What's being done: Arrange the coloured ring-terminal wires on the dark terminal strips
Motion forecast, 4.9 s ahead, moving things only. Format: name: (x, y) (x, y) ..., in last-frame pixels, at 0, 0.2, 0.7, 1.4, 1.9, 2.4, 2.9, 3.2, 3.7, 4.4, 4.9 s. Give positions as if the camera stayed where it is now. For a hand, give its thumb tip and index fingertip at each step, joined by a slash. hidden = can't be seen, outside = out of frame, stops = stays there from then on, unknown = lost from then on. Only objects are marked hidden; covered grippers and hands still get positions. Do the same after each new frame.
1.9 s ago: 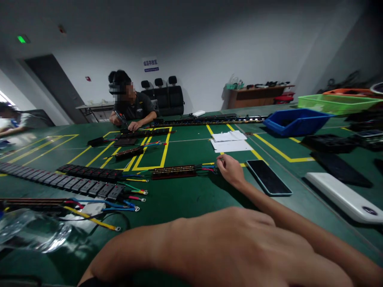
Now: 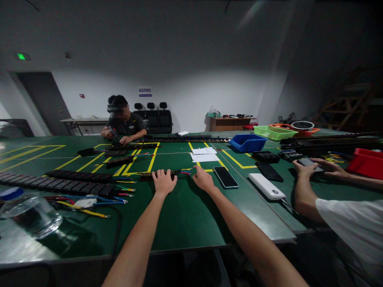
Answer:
right hand: (195, 175)/(193, 167) (196, 174)/(194, 171) (194, 171)/(193, 173) stops

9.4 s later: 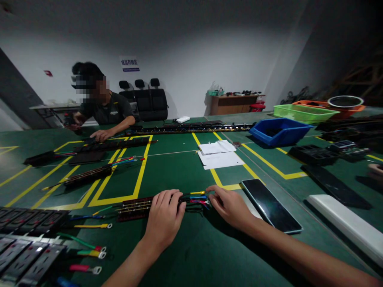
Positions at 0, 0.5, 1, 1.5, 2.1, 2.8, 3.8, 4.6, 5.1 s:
right hand: (210, 196)/(206, 194) (210, 195)/(206, 193) (211, 197)/(207, 194) (213, 198)/(208, 192) (211, 196)/(209, 191) (216, 197)/(211, 193) (216, 196)/(209, 191) (215, 199)/(206, 193) (218, 197)/(209, 191)

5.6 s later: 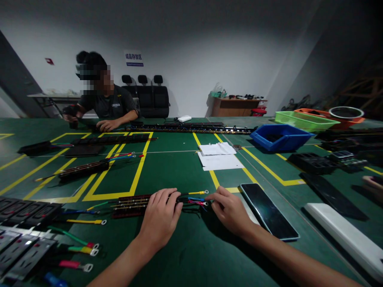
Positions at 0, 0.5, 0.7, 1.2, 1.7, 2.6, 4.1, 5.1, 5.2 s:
right hand: (215, 200)/(207, 202) (216, 200)/(207, 194) (215, 200)/(207, 201) (216, 200)/(208, 193) (215, 200)/(206, 196) (214, 197)/(207, 192) (212, 194)/(207, 192) (210, 195)/(216, 208) (210, 195)/(216, 208)

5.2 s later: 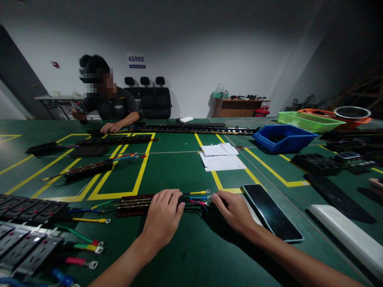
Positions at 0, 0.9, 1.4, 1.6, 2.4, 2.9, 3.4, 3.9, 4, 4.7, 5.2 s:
right hand: (213, 195)/(218, 208) (215, 196)/(208, 190) (214, 194)/(209, 192) (212, 194)/(208, 192) (213, 193)/(210, 190) (215, 192)/(210, 190) (213, 194)/(208, 193) (214, 194)/(208, 191) (213, 194)/(208, 192) (214, 194)/(209, 193) (216, 202)/(204, 181)

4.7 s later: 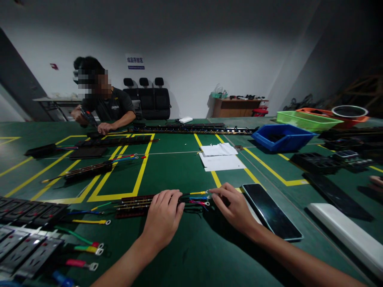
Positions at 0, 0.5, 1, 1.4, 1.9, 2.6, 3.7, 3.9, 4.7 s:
right hand: (214, 194)/(209, 194) (215, 202)/(204, 181) (218, 201)/(208, 200) (218, 201)/(206, 192) (216, 208)/(204, 207) (217, 201)/(206, 192) (217, 201)/(206, 194) (219, 201)/(209, 200) (218, 199)/(207, 192)

